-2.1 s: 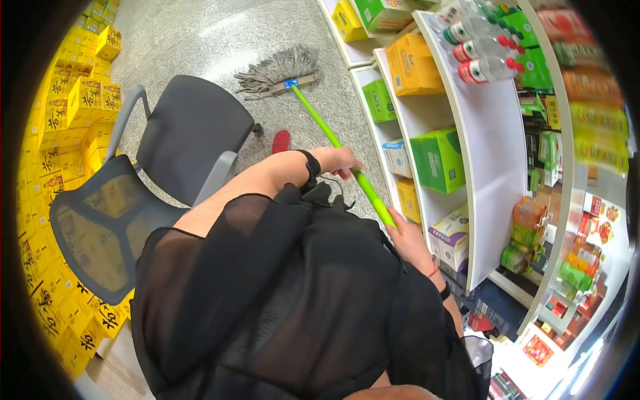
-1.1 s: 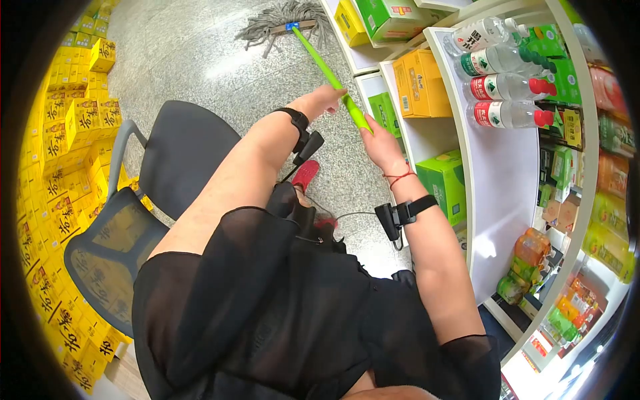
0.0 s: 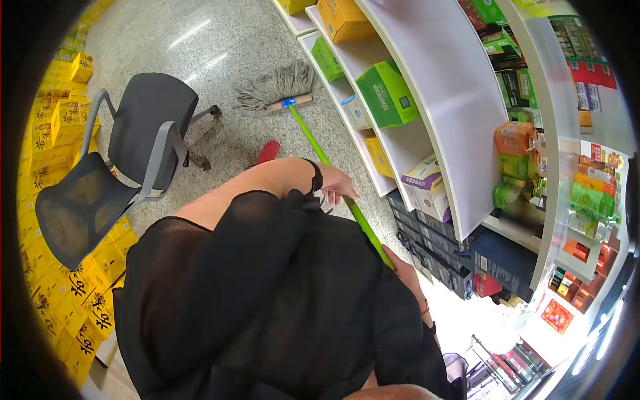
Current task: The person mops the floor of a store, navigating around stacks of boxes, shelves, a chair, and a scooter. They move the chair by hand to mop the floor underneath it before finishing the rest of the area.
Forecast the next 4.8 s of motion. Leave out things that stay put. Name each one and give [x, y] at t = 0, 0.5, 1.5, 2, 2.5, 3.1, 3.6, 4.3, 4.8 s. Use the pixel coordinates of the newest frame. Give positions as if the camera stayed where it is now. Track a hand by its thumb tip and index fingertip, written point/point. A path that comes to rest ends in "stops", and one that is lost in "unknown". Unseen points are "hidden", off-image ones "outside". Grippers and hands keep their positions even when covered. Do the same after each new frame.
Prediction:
string mop with green handle: [317, 148] [299, 115] [321, 148] [365, 234] [327, 183] [296, 187] [327, 272] [287, 270] [255, 250]
left hand: [357, 199]/[347, 202] [338, 149]/[334, 149] [360, 199]/[346, 190] [396, 271]/[383, 269] [358, 204]/[350, 202] [339, 210]/[331, 204] [375, 280]/[365, 274] [334, 267]/[325, 268] [295, 249]/[288, 244]
right hand: [383, 266]/[386, 245] [360, 205]/[360, 187] [383, 253]/[382, 237] [412, 323]/[415, 311] [375, 263]/[377, 247] [360, 269]/[357, 250] [404, 325]/[400, 312] [357, 323]/[354, 309] [313, 307]/[309, 292]

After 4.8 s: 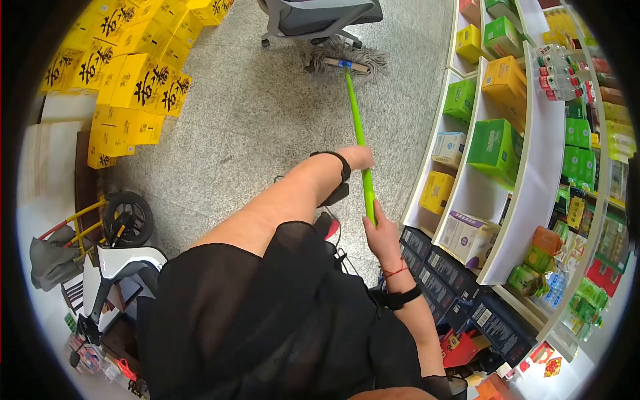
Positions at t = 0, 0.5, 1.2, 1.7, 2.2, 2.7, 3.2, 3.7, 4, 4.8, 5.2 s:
string mop with green handle: [358, 121] [361, 216] [290, 170] [243, 100] [260, 177] [255, 197] [179, 136] [201, 185] [219, 242] [130, 223] [132, 226]
left hand: [373, 164]/[365, 157] [390, 266]/[377, 258] [341, 199]/[335, 194] [292, 123]/[287, 120] [315, 211]/[308, 202] [316, 211]/[311, 216] [218, 135]/[219, 138] [255, 189]/[250, 181] [281, 244]/[282, 241] [158, 203]/[164, 205] [162, 214]/[164, 208]
right hand: [367, 218]/[377, 199] [395, 327]/[404, 306] [355, 278]/[357, 253] [287, 175]/[291, 151] [342, 279]/[340, 253] [347, 290]/[341, 266] [217, 187]/[215, 167] [270, 258]/[258, 234] [324, 307]/[306, 287] [149, 242]/[144, 231] [158, 249]/[153, 235]

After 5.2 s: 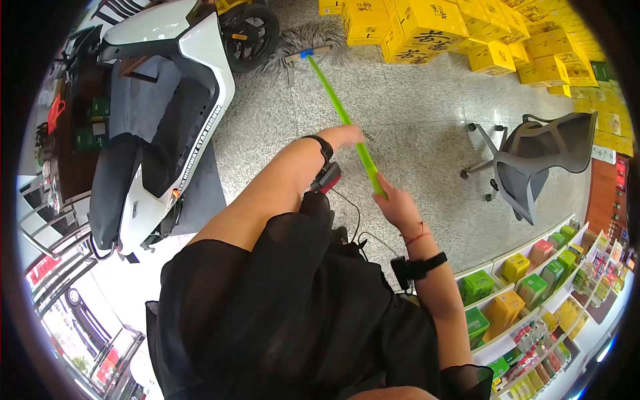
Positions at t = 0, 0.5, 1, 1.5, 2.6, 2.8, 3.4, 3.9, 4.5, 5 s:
string mop with green handle: [335, 101] [341, 230] [346, 234] [345, 131] [270, 286] [249, 270] [199, 200] [229, 280] [259, 321] [262, 252]
left hand: [364, 142]/[360, 135] [374, 266]/[367, 260] [373, 279]/[365, 269] [363, 169]/[357, 155] [303, 318]/[303, 310] [288, 300]/[287, 292] [227, 213]/[226, 210] [262, 302]/[259, 294] [273, 349]/[274, 341] [278, 260]/[275, 257]
right hand: [377, 196]/[381, 174] [377, 337]/[383, 320] [364, 338]/[372, 324] [344, 220]/[356, 206] [298, 377]/[301, 365] [280, 359]/[282, 346] [213, 278]/[215, 261] [251, 357]/[254, 347] [265, 390]/[270, 384] [264, 320]/[275, 310]

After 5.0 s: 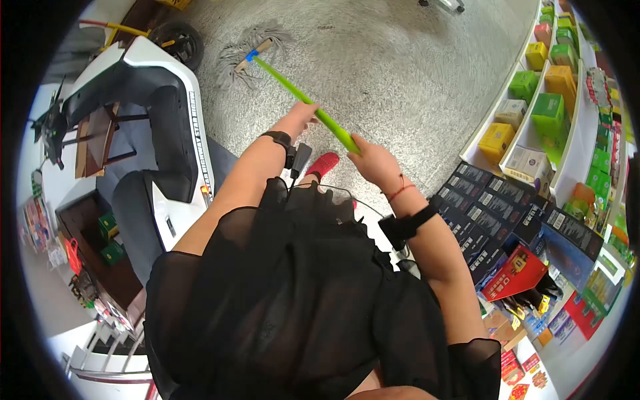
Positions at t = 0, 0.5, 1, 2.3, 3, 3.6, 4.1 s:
string mop with green handle: [290, 87] [355, 134] [405, 243] [465, 189] [411, 291] [477, 221] [453, 255]
left hand: [320, 105]/[318, 111] [390, 175]/[377, 179] [399, 285]/[392, 275] [449, 233]/[444, 223] [390, 328]/[386, 321] [459, 237]/[458, 231] [432, 290]/[428, 280]
right hand: [351, 156]/[355, 136] [414, 244]/[420, 227] [387, 344]/[397, 332] [443, 274]/[448, 267] [375, 366]/[383, 359] [460, 285]/[465, 279] [423, 325]/[429, 317]

